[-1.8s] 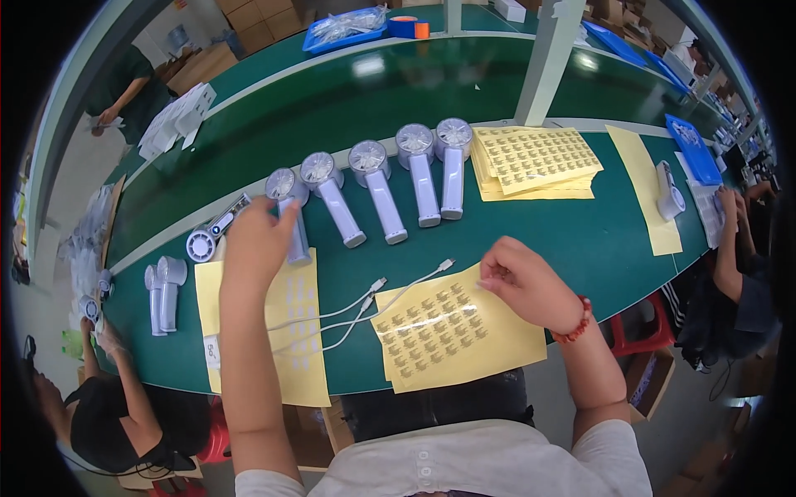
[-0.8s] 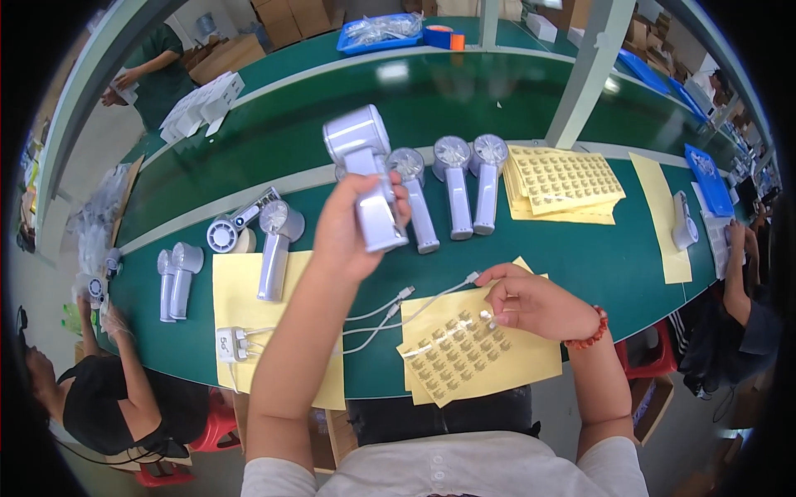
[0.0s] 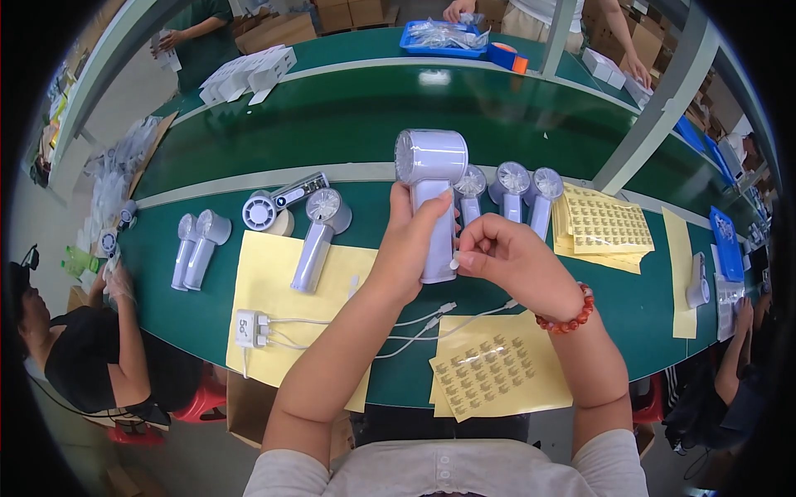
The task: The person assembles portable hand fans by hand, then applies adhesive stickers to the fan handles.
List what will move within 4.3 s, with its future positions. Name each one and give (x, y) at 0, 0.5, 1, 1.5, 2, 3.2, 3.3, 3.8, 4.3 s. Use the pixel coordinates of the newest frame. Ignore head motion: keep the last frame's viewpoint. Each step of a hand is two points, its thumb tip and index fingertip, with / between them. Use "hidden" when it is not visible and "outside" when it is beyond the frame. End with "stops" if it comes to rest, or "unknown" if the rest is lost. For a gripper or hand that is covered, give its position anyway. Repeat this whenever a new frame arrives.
lavender hand fan: (433, 201) (433, 203) (432, 206) (382, 177) (382, 188) (375, 211) stops
lavender hand fan: (425, 210) (425, 210) (425, 210) (425, 210) (425, 210) (443, 208) (455, 209) (464, 217) (459, 217)
yellow sticker sheet: (498, 367) (498, 367) (498, 367) (498, 367) (498, 367) (494, 368) (502, 379) (495, 375) (500, 385)
right hand: (460, 258)/(462, 255) (458, 266)/(459, 258) (454, 265)/(458, 261) (487, 249)/(493, 239) (550, 230)/(560, 223) (521, 343)/(524, 339) (522, 354)/(524, 348) (512, 349)/(515, 345) (515, 361)/(518, 355)

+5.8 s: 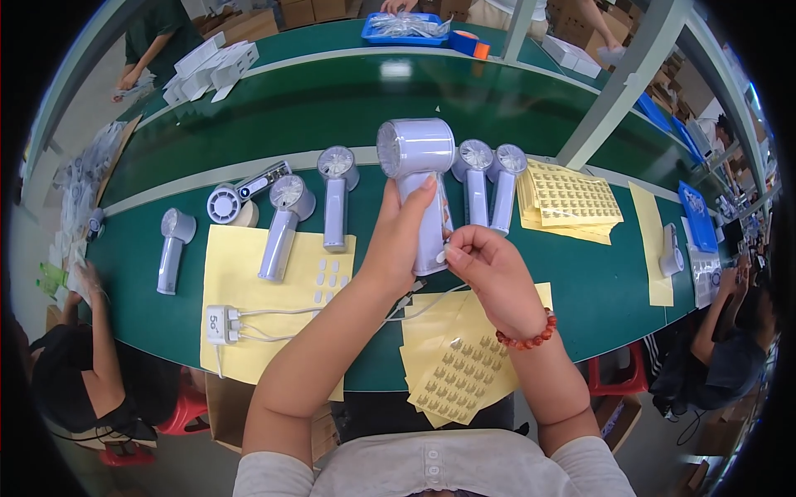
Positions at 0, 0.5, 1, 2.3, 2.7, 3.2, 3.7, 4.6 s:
lavender hand fan: (422, 193) (418, 195) (388, 176) (386, 189) stops
lavender hand fan: (443, 193) (443, 193) (443, 193) (471, 174) (480, 168) (473, 187) stops
yellow sticker sheet: (470, 360) (470, 360) (474, 360) (478, 331) stops
left hand: (427, 181)/(426, 172) (425, 180)/(422, 174) (406, 198)/(361, 170) (487, 200)/(490, 178) (451, 139)/(502, 172) (458, 154)/(494, 181) (471, 152)/(496, 177) (469, 149)/(495, 164)
right hand: (450, 252)/(448, 250) (467, 256)/(472, 250) (492, 360)/(493, 309) (501, 301)/(506, 298) (506, 311)/(508, 307) (511, 264)/(517, 257) (494, 248)/(498, 243) (489, 245)/(493, 237)

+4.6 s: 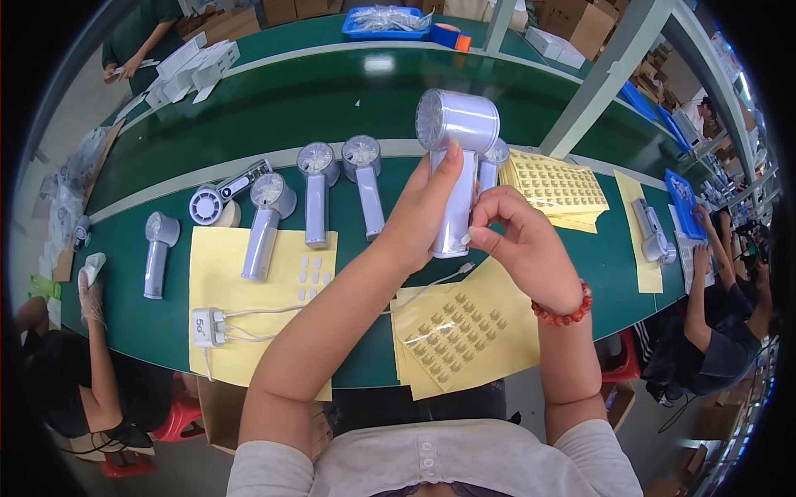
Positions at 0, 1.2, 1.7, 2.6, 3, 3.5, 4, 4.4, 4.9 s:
lavender hand fan: (455, 171) (418, 167) (409, 179) stops
lavender hand fan: (468, 181) (468, 181) (477, 157) (449, 197) (452, 203) (450, 203) (448, 202) (448, 201) (464, 204)
left hand: (450, 139)/(477, 154) (423, 193)/(394, 145) (454, 163)/(454, 167) (465, 181)/(466, 188) (466, 188)/(469, 194) (469, 189)/(470, 197) (470, 190)/(470, 197) (472, 189)/(472, 197) (485, 192)/(488, 204)
right hand: (473, 235)/(476, 227) (451, 205)/(475, 148) (474, 199)/(515, 140) (509, 332)/(513, 322) (509, 331)/(516, 325) (504, 303)/(506, 299) (495, 303)/(500, 297) (497, 312)/(502, 306) (523, 276)/(524, 277)

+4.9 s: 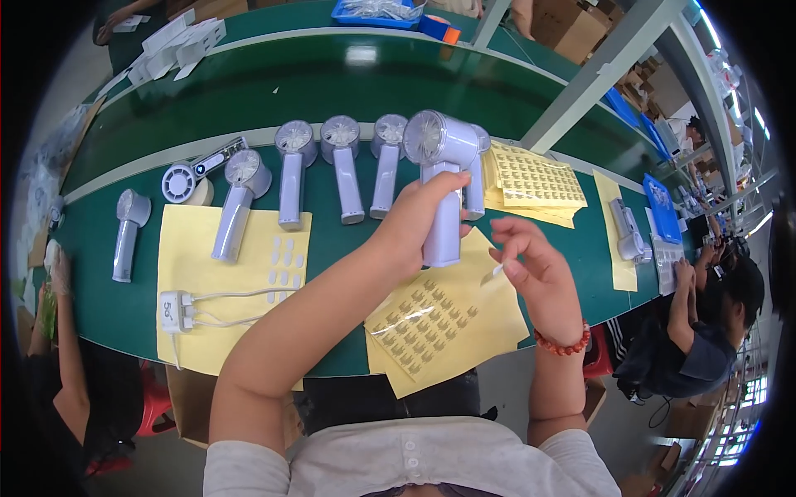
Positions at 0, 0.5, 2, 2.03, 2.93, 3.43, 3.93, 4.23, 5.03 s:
lavender hand fan: (443, 185) (437, 184) (426, 193) (425, 192) (440, 180) (422, 173) hidden hidden (428, 175)
lavender hand fan: (475, 174) (475, 174) (475, 174) (475, 174) (473, 167) (486, 166) (453, 199) (448, 199) (460, 206)
yellow sticker sheet: (442, 318) (442, 318) (442, 318) (442, 318) (442, 318) (442, 318) (442, 318) (442, 331) (433, 336)
left hand: (463, 177)/(464, 191) (456, 171)/(459, 187) (440, 174)/(442, 193) (440, 174)/(441, 191) (459, 220)/(425, 165) (432, 220)/(431, 175) (476, 186)/(468, 193) (466, 166)/(464, 192) (480, 176)/(480, 204)
right hand: (499, 263)/(500, 265) (471, 244)/(469, 241) (490, 234)/(495, 229) (489, 230)/(499, 219) (461, 201)/(491, 173) (480, 199)/(511, 176) (528, 253)/(547, 232) (488, 301)/(490, 293) (480, 324)/(483, 319)

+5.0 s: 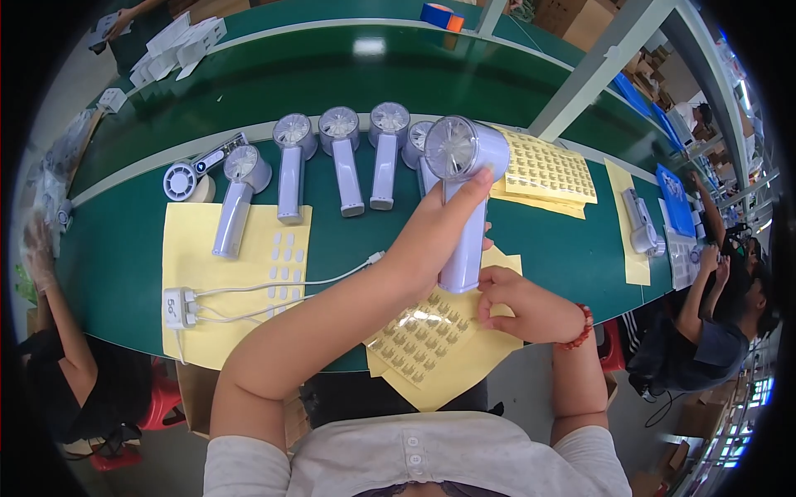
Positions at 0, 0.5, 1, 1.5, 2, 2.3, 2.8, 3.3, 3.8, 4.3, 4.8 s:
lavender hand fan: (464, 199) (456, 202) (457, 196) (456, 202) (456, 195) (461, 177) (470, 152) (481, 164) stops
lavender hand fan: (238, 199) (238, 199) (238, 199) (238, 199) (238, 199) (238, 199) (238, 199) (238, 199) (244, 191) (282, 108) (323, 69)
yellow sticker sheet: (439, 333) (447, 337) (447, 337) (447, 337) (455, 330) (453, 312) (458, 308) (450, 317) stops
white charging cable: hidden hidden hidden hidden hidden hidden hidden (362, 292) (357, 297) (374, 280) (319, 228)
left hand: (484, 166)/(486, 196) (468, 161)/(477, 197) (471, 159)/(479, 194) (466, 164)/(474, 199) (453, 151)/(469, 192) (489, 180)/(472, 179) (481, 172)/(452, 141) (285, 207)/(267, 162) (248, 215)/(226, 214) (288, 100)/(305, 99) (329, 56)/(349, 60)
right hand: (488, 321)/(491, 315) (496, 274)/(500, 265) (486, 271)/(487, 266) (474, 273)/(480, 266) (464, 324)/(470, 317) (473, 319)/(479, 314) (482, 302)/(489, 297) (460, 265)/(460, 261) (457, 262)/(450, 251) (459, 263)/(454, 254) (402, 180)/(391, 168)

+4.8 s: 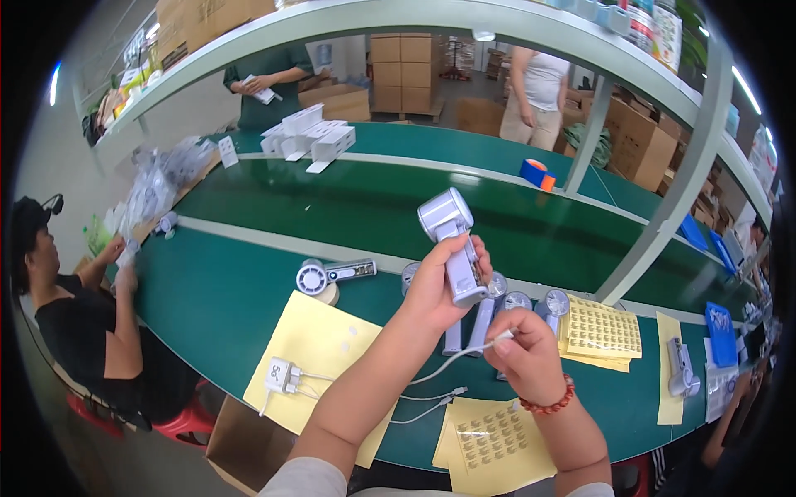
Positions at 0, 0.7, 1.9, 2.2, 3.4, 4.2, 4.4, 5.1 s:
lavender hand fan: (410, 276) (410, 276) (410, 276) (410, 276) (404, 295) (358, 337) (362, 343) (370, 358)
lavender hand fan: (454, 246) (437, 241) (460, 234) (428, 192) (404, 223) stops
white charging cable: (443, 367) (447, 390) (431, 391) (399, 420) hidden (416, 434) (419, 439) (415, 444)
left hand: (460, 238)/(471, 241) (429, 232)/(454, 223) (459, 247)/(473, 233) (442, 194)/(438, 195) (403, 318)/(381, 307) (327, 319)/(352, 317) (328, 330)/(353, 327) (335, 351)/(356, 341)
right hand: (498, 346)/(493, 336) (465, 341)/(466, 337) (445, 327)/(442, 338) (389, 395)/(396, 397) (375, 437)/(372, 442) (396, 376)/(394, 408) (397, 382)/(397, 414) (393, 399)/(397, 433)

